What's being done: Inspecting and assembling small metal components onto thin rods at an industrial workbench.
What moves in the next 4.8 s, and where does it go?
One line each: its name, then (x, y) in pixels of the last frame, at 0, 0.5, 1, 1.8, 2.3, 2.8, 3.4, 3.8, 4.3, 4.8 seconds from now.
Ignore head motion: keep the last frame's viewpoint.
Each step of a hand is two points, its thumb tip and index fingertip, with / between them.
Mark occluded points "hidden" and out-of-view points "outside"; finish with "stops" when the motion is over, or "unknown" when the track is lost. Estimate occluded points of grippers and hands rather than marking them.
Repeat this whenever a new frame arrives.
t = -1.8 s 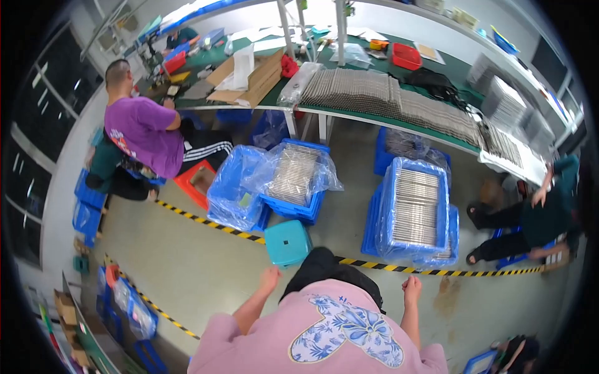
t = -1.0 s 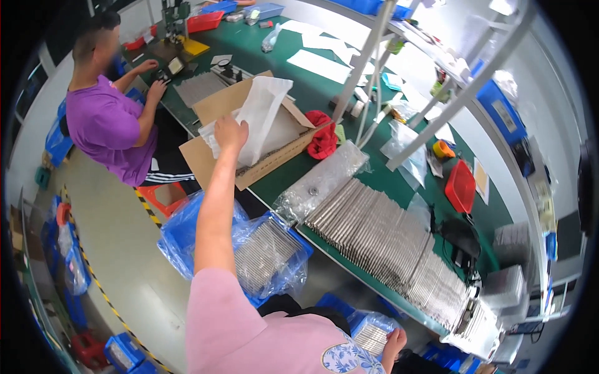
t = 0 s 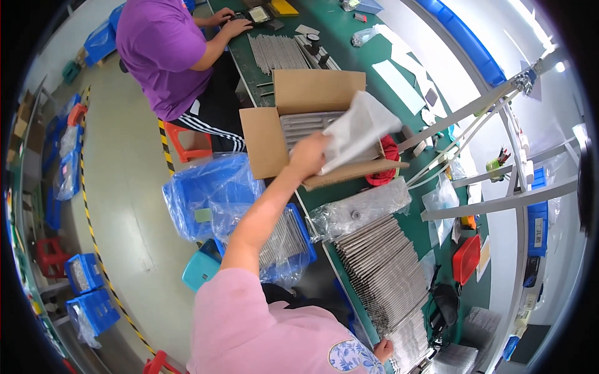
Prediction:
white foam wrapping sheet: (356, 131) (347, 137) (341, 124) stops
thin metal rod: (269, 93) (269, 93) (269, 93) (269, 93) (277, 92) (236, 46) (368, 238) (405, 301) (398, 298) (364, 308)
small metal pin: hidden hidden hidden hidden hidden hidden (426, 259) (444, 331) (432, 330) (430, 318)
left hand: (320, 155)/(330, 137) (316, 146)/(306, 119) (271, 134)/(240, 121) (263, 78)/(259, 80) (261, 80)/(253, 81) (231, 30)/(223, 36) (412, 212)/(415, 223) (429, 324)/(427, 319) (419, 322)/(418, 319) (405, 328)/(422, 316)
right hand: (385, 339)/(378, 345) (387, 337)/(380, 345) (380, 258)/(380, 265) unknown

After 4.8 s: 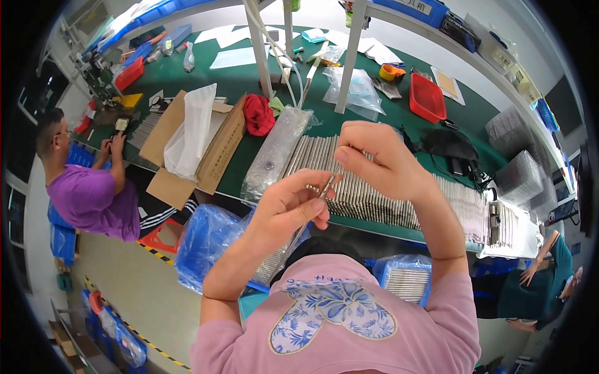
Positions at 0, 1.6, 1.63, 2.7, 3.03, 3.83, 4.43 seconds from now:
thin metal rod: (304, 223) (294, 240) (295, 240) (303, 237) (303, 223) (292, 215) (296, 221)
small metal pin: (336, 173) (353, 168) (353, 169) (356, 179) (351, 184) (356, 194) (354, 192)
left hand: (324, 205)/(335, 179) (325, 205)/(336, 210) (326, 206)/(336, 211) (327, 215)/(336, 221) (319, 217)/(323, 208) (311, 216)/(314, 203) (319, 221)/(324, 211)
right hand: (341, 157)/(351, 157) (365, 144)/(362, 152) (364, 145)/(362, 154) (352, 175)/(354, 179) (352, 181)/(355, 179) (356, 195)/(357, 190) (357, 190)/(357, 187)

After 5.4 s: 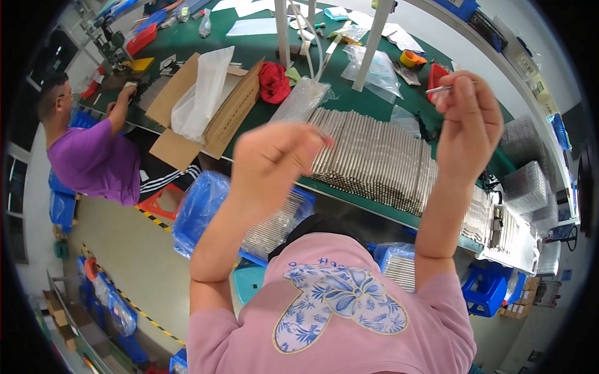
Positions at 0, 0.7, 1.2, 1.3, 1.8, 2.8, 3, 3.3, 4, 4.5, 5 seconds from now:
thin metal rod: (304, 136) (254, 156) (257, 154) (258, 153) (289, 138) (314, 142) (315, 142) (327, 141) (318, 143) (281, 150) (324, 178)
small metal pin: (440, 89) (316, 190) (321, 186) (323, 181) (358, 144) (383, 120) (383, 120) (382, 121) (394, 122) (391, 136) (369, 148)
left hand: (304, 133)/(312, 140) (189, 111)/(188, 115) (192, 116)/(190, 120) (190, 118)/(189, 121) (218, 130)/(221, 128) (235, 169)/(245, 164) (237, 169)/(247, 164) unknown
right hand: (438, 96)/(433, 91) (337, 198)/(331, 189) (331, 196)/(329, 187) (332, 193)/(331, 185) (352, 147)/(349, 138) (400, 114)/(386, 111) (395, 116)/(385, 112) (395, 118)/(385, 114) (401, 123)/(392, 116) (414, 129)/(404, 126) (382, 145)/(369, 138)

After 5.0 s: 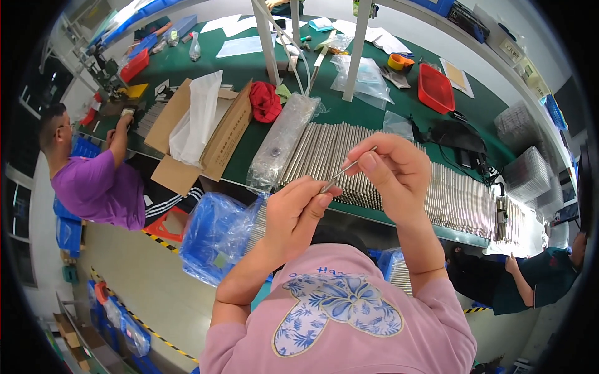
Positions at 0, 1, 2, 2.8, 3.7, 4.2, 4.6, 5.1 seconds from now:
thin metal rod: (316, 194) (309, 210) (296, 256) (302, 243) (306, 241) (319, 216) (322, 218) (323, 211)
small metal pin: (355, 163) (344, 171) (347, 178) (361, 174) (361, 176) (366, 187) (365, 188) (374, 180)
left hand: (329, 196)/(333, 192) (334, 190)/(343, 194) (331, 203)/(348, 208) (334, 206)/(351, 206) (336, 203)/(351, 207) (337, 208)/(349, 201) (341, 210)/(350, 199) (339, 208)/(346, 197)
right hand: (367, 159)/(355, 153) (351, 152)/(360, 162) (354, 151)/(354, 162) (371, 151)/(372, 158) (366, 162)/(368, 168) (373, 183)/(373, 183) (373, 183)/(372, 184) (383, 175)/(378, 178)

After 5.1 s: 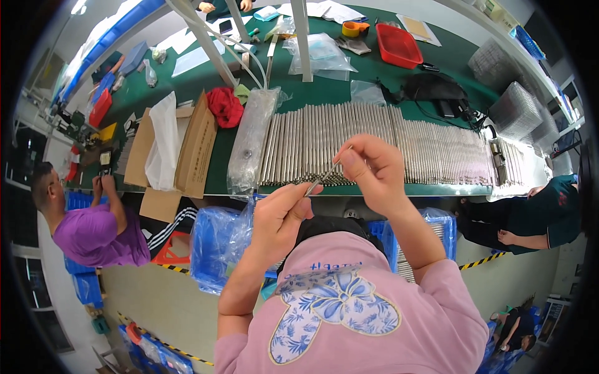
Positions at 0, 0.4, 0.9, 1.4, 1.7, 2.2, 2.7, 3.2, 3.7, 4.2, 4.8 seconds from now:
thin metal rod: (294, 208) (297, 202) (336, 175) (317, 208) (301, 261) (308, 304) outside outside outside outside (130, 343)
small metal pin: (337, 163) (338, 164) (360, 160) (369, 173) (338, 205) (336, 246) (290, 361) outside outside outside (116, 353)
left hand: (309, 200)/(315, 187) (313, 198)/(319, 186) (340, 182)/(350, 170) (348, 191)/(361, 174) (328, 227)/(333, 211) (327, 272)/(333, 255) outside/(293, 368) outside outside outside (119, 343)/(115, 344)
right hand: (346, 155)/(342, 159) (344, 157)/(341, 162) (367, 154)/(366, 155) (378, 164)/(375, 166) (343, 194)/(346, 200) (335, 239)/(345, 244) (283, 362)/(294, 356) outside outside outside (116, 353)/(116, 353)

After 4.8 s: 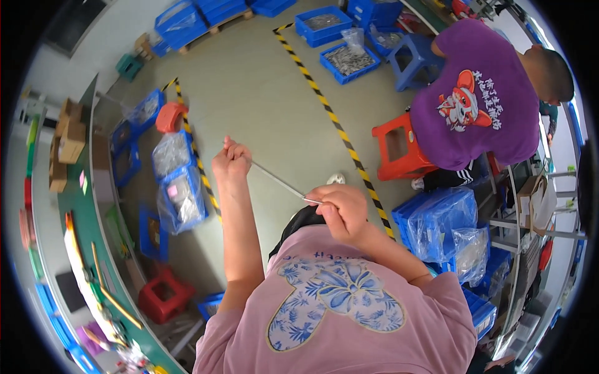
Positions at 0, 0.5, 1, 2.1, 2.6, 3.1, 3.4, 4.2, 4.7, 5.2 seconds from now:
thin metal rod: (270, 174) (305, 88) (355, 48) (461, 64) (494, 122) (508, 145) (508, 149) stops
small metal pin: (314, 201) (344, 75) hidden hidden hidden hidden hidden hidden hidden hidden
thin metal rod: hidden hidden hidden hidden hidden hidden hidden hidden (506, 145) (502, 88)
left hand: (226, 143)/(223, 139) (274, 68)/(274, 62) (348, 37)/(352, 36) (470, 65)/(470, 68) (494, 117)/(495, 121) (499, 136)/(499, 137) (499, 138)/(499, 138) (499, 139)/(500, 141) (500, 138)/(500, 139) (491, 76)/(488, 75)
right hand: (323, 206)/(319, 205) (350, 75)/(348, 86) (376, 23)/(372, 31) (382, 102)/(376, 99) (313, 59)/(312, 55) (293, 27)/(291, 25) (302, 12)/(302, 11) (327, 12)/(329, 10) (329, 18)/(331, 16) (420, 0)/(416, 8)

